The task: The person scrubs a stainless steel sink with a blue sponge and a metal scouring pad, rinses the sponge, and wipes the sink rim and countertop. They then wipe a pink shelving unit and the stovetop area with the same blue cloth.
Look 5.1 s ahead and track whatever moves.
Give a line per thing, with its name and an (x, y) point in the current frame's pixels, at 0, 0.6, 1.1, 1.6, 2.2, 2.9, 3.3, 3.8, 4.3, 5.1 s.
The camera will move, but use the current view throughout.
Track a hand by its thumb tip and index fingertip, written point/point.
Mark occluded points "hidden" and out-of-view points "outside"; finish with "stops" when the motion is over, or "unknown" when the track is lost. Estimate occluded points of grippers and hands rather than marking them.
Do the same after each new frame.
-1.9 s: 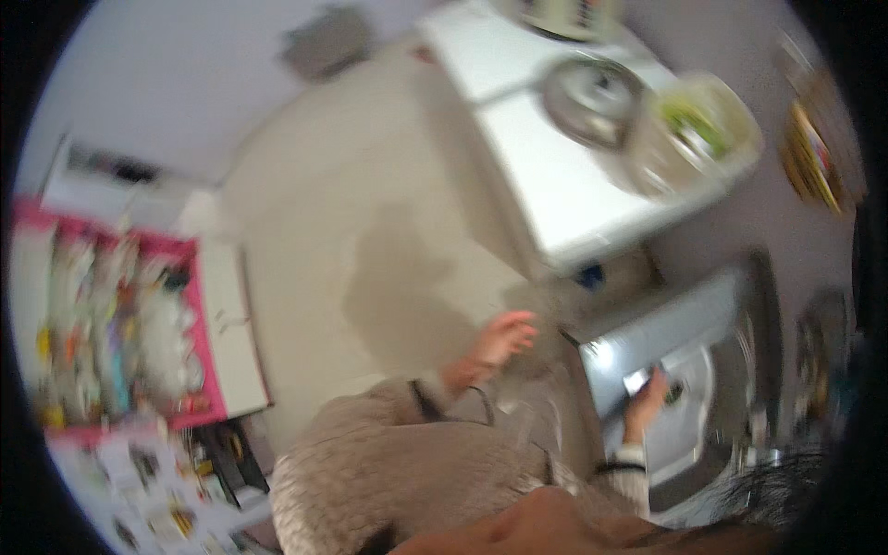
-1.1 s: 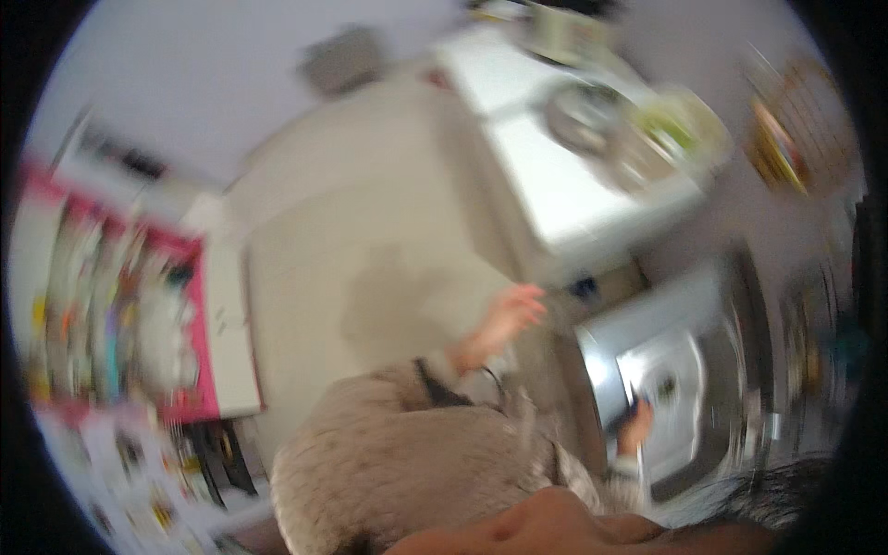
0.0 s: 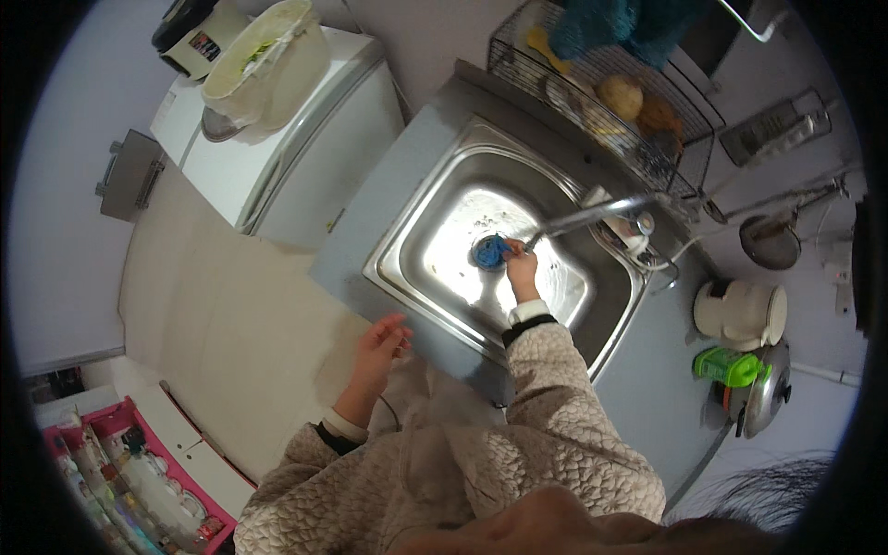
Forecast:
blue cleaning cloth: (490, 251) (523, 272) (528, 270) (533, 268) (536, 272) (516, 246) (508, 253) (509, 247) (501, 267) (513, 248)
left hand: (399, 329)/(404, 318) (532, 264)/(530, 252) (513, 250)/(512, 247) (526, 263)/(524, 259) (506, 277)/(502, 271) (517, 250)/(517, 234) (535, 251)/(538, 243) (533, 259)/(532, 256) (498, 250)/(507, 259) (508, 251)/(515, 257)
right hand: (503, 256)/(503, 244) (544, 252)/(540, 253) (515, 240)/(515, 236) (544, 247)/(540, 249) (569, 262)/(564, 263) (530, 243)/(519, 241) (538, 248)/(530, 246) (549, 258)/(542, 262) (494, 265)/(501, 272) (513, 262)/(517, 267)

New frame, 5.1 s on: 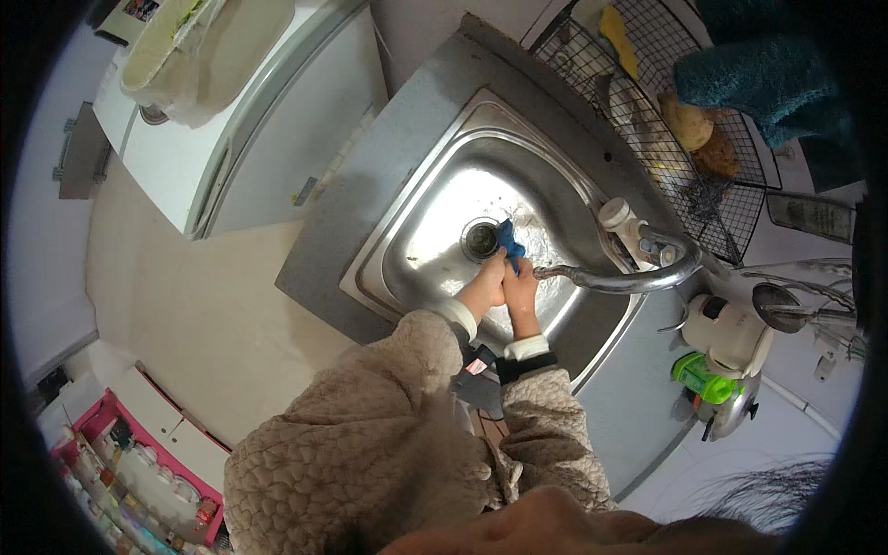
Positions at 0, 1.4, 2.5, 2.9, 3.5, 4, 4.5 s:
blue cleaning cloth: (511, 246) (485, 245) (525, 322) (540, 311) (551, 338) (567, 328) (556, 327)
left hand: (504, 247)/(510, 254) (533, 244)/(536, 253) (519, 289)/(521, 296) (533, 294)/(540, 298) (558, 360)/(565, 335) (568, 355)/(571, 338) (573, 337)/(564, 331)
right hand: (510, 265)/(514, 268) (532, 272)/(529, 274) (547, 335)/(549, 319) (581, 338)/(559, 307) (555, 317)/(551, 308) (566, 312)/(566, 295) (569, 299)/(565, 309)

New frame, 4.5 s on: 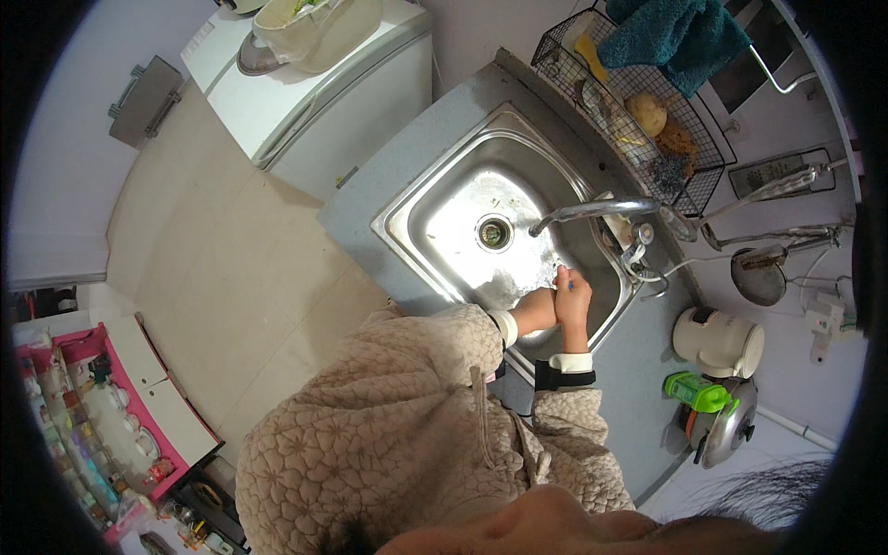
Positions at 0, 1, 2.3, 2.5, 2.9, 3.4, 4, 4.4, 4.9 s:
blue cleaning cloth: (548, 295) (530, 298) (182, 329) (177, 314) (175, 303) (168, 295) (170, 298) (164, 305) (161, 312)
left hand: (564, 312)/(557, 310) (507, 322)/(510, 259) (183, 333)/(189, 324) (174, 318)/(185, 312) (175, 307)/(181, 307) (160, 299)/(170, 301) (180, 295)/(170, 300) (158, 307)/(165, 305) (153, 309)/(160, 307)
right hand: (561, 267)/(557, 280) (547, 246)/(542, 256) (158, 306)/(161, 312) (153, 294)/(155, 298) (152, 286)/(154, 291) (148, 279)/(149, 283) (149, 288)/(155, 289) (153, 309)/(155, 314) (149, 306)/(152, 314)

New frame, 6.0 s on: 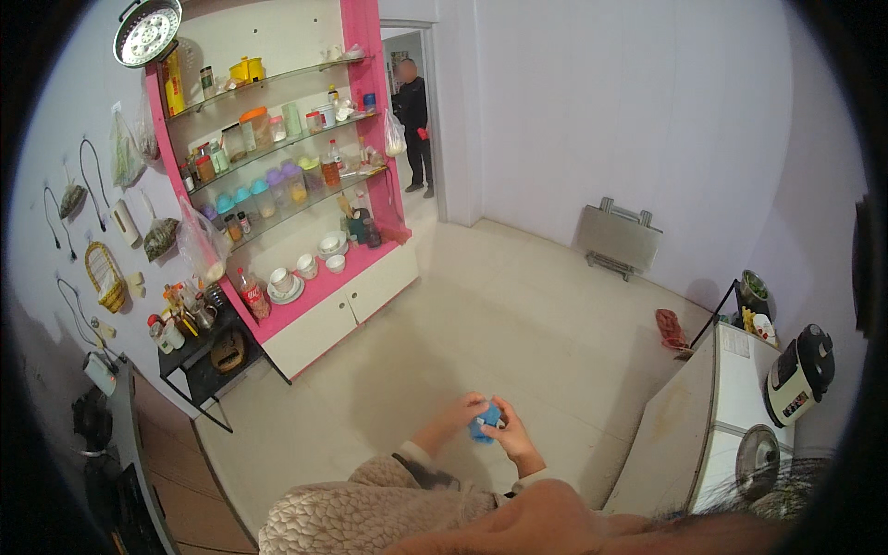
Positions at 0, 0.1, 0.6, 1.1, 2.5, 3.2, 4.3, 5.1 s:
blue cleaning cloth: (486, 422) (470, 421) (446, 397) (460, 368) (488, 373) (496, 350) (469, 372) (466, 366)
left hand: (480, 403)/(484, 405) (478, 400)/(480, 402) (438, 384)/(439, 380) (433, 363)/(431, 360) (507, 344)/(506, 334) (488, 328)/(471, 327) (437, 357)/(441, 364) (429, 347)/(435, 356)
right hand: (484, 426)/(492, 404) (468, 420)/(472, 402) (444, 383)/(447, 383) (484, 360)/(481, 352) unknown

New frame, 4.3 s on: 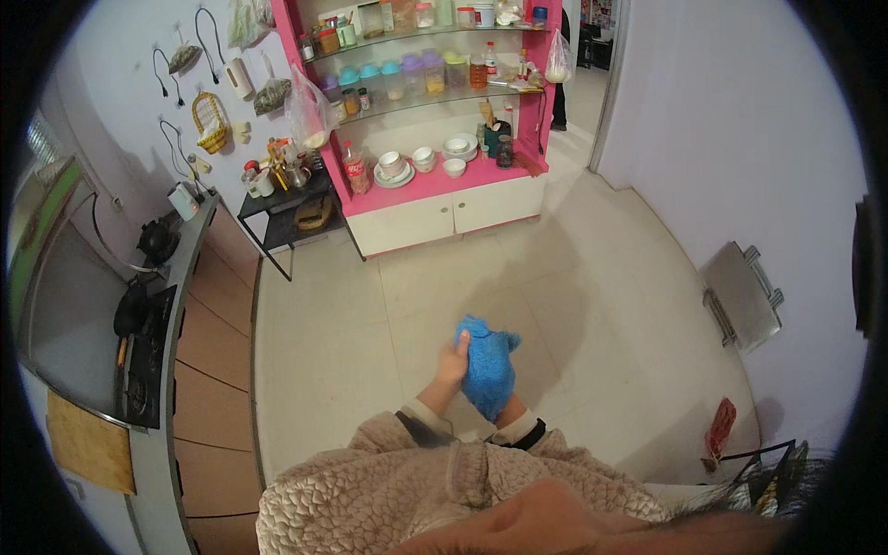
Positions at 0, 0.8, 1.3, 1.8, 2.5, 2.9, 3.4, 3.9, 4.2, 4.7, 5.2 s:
blue cleaning cloth: (487, 366) (489, 358) (458, 281) (418, 204) (442, 160) (448, 149) (445, 150) (442, 157) (438, 154) (428, 154) (424, 138)
left hand: (466, 332)/(470, 338) (466, 316)/(471, 326) (446, 253)/(443, 259) (357, 209)/(360, 212) (383, 166)/(384, 170) (391, 160)/(393, 165) (389, 157)/(391, 162) (384, 160)/(386, 165) (380, 161)/(383, 165) (372, 163)/(375, 168) (350, 175)/(354, 179)
right hand: (480, 354)/(474, 343) (475, 338)/(464, 330) (437, 272)/(438, 263) (406, 201)/(406, 198) (431, 161)/(434, 159) (434, 150)/(437, 147) (432, 149)/(435, 146) (426, 156)/(429, 153) (425, 152)/(427, 147) (414, 150)/(415, 148) (413, 136)/(415, 135)

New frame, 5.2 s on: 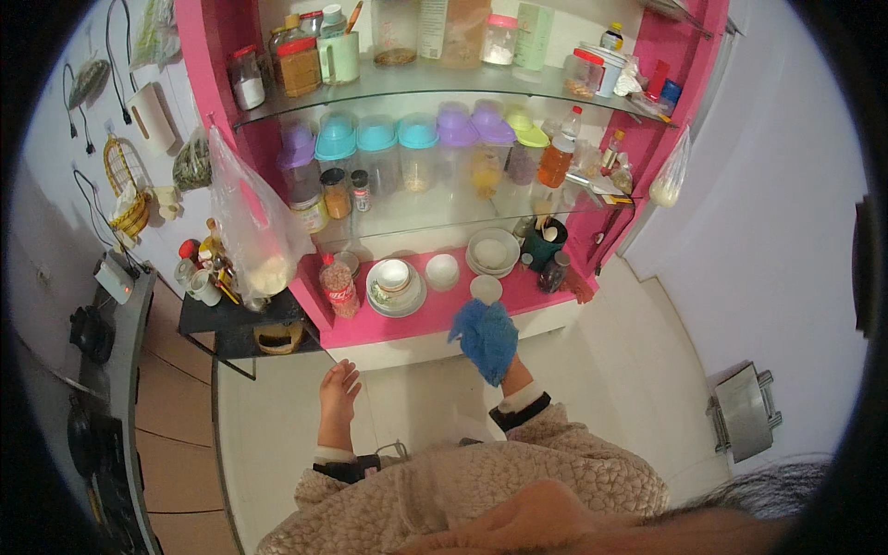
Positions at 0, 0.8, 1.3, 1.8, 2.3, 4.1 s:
blue cleaning cloth: (484, 337) (444, 212) (464, 216) (407, 286) (342, 379) (133, 344)
left hand: (339, 366)/(346, 362) (316, 360)/(319, 358) (317, 355)/(320, 352) (332, 343)/(336, 337) (261, 445)/(263, 437) (136, 471)/(141, 469)
right hand: (464, 327)/(467, 323) (437, 218)/(438, 220) (453, 219)/(456, 218) (413, 279)/(402, 278) (337, 370)/(328, 372) (133, 361)/(131, 356)

